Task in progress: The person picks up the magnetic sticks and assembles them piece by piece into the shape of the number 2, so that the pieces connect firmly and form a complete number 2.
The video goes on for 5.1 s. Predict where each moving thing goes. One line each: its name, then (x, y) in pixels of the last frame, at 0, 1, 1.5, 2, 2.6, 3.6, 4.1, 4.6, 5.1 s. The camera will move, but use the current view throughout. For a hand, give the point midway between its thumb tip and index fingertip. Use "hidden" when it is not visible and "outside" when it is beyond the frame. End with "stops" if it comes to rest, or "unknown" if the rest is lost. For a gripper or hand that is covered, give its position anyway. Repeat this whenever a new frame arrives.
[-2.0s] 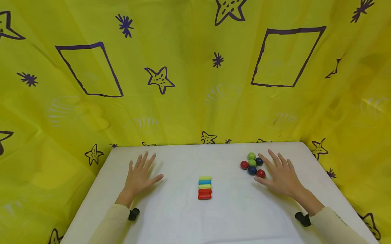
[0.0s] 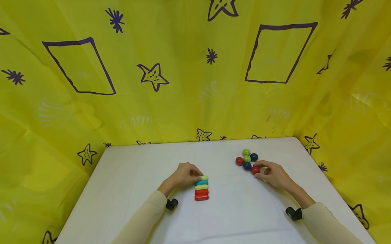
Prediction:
yellow-green magnetic stick: (203, 178) (204, 185) (208, 182) (212, 180) (221, 179) (231, 177) (233, 177) (236, 178) (239, 177)
red magnetic ball: (255, 170) (252, 174) (247, 175) (245, 175) (242, 175) (242, 176) (242, 176) (246, 176) (250, 176)
left hand: (205, 179) (207, 185) (211, 182) (215, 181) (225, 180) (235, 178) (236, 178) (238, 175) (239, 163)
right hand: (258, 171) (254, 175) (249, 176) (248, 177) (245, 177) (244, 178) (245, 178) (249, 179) (254, 178)

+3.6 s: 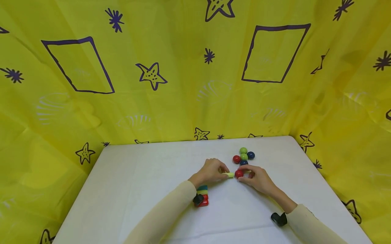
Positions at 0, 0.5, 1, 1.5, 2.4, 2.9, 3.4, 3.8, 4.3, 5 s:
yellow-green magnetic stick: (229, 175) (230, 175) (233, 176) (237, 175) (237, 174) (237, 174) (237, 174) (236, 173) (236, 173) (233, 173)
red magnetic ball: (239, 174) (239, 174) (243, 174) (247, 174) (248, 173) (248, 173) (248, 173) (247, 173) (246, 172) (243, 173)
red magnetic ball: (236, 159) (236, 159) (236, 159) (236, 159) (237, 159) (236, 160) (226, 162) (221, 168) (221, 171) (222, 172)
left hand: (232, 176) (233, 176) (235, 173) (236, 161) (242, 159) (240, 160) (232, 162) (226, 168) (226, 171) (227, 172)
right hand: (241, 175) (242, 176) (246, 176) (250, 175) (251, 175) (251, 175) (251, 174) (250, 174) (249, 174) (247, 174)

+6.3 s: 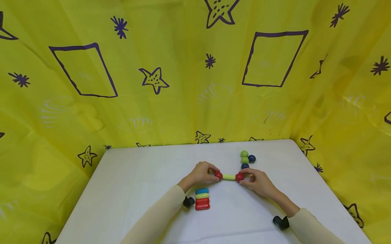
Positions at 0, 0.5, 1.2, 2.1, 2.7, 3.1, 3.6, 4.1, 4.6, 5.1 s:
yellow-green magnetic stick: (229, 177) (217, 176) (206, 166) (203, 159) stops
red magnetic ball: (239, 178) (228, 175) (215, 165) (212, 157) stops
red magnetic ball: (219, 176) (207, 176) (196, 166) (194, 159) stops
left hand: (222, 177) (211, 176) (200, 167) (198, 160) stops
right hand: (242, 179) (231, 177) (218, 166) (215, 158) (216, 157) (212, 163) (204, 180) (201, 191) (202, 192) (203, 189)

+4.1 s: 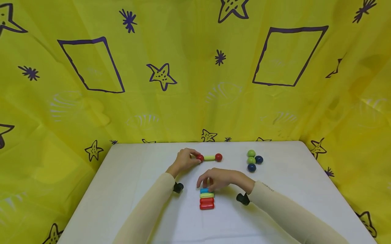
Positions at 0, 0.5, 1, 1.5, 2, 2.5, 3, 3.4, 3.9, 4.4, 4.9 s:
light blue magnetic stick: (206, 190) (206, 191) (207, 186) (211, 175) (218, 172) (223, 168) (222, 167) (221, 166) (221, 165) (220, 161) (220, 160)
right hand: (207, 190) (207, 192) (208, 188) (213, 177) (219, 172) (225, 166) (224, 165) (224, 164) (224, 163) (223, 160) (222, 159)

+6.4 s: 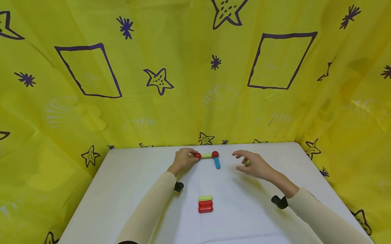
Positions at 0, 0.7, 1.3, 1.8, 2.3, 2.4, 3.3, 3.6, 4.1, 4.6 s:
dark blue magnetic ball: (249, 169) (249, 169) (249, 169) (250, 169) (250, 170) (250, 170) (250, 170) (249, 171) (241, 172) (229, 171)
right hand: (237, 163) (254, 168) (252, 170) (252, 171) (252, 171) (252, 171) (253, 172) (252, 172) (244, 173) (233, 173)

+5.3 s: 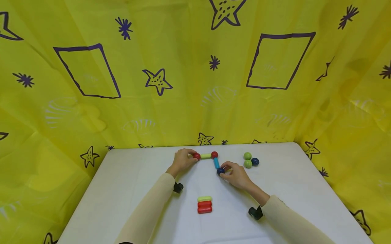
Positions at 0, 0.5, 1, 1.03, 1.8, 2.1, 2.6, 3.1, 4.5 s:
left hand: (200, 157) (202, 154) (216, 156) (216, 157) (221, 165) (221, 166) (221, 166) stops

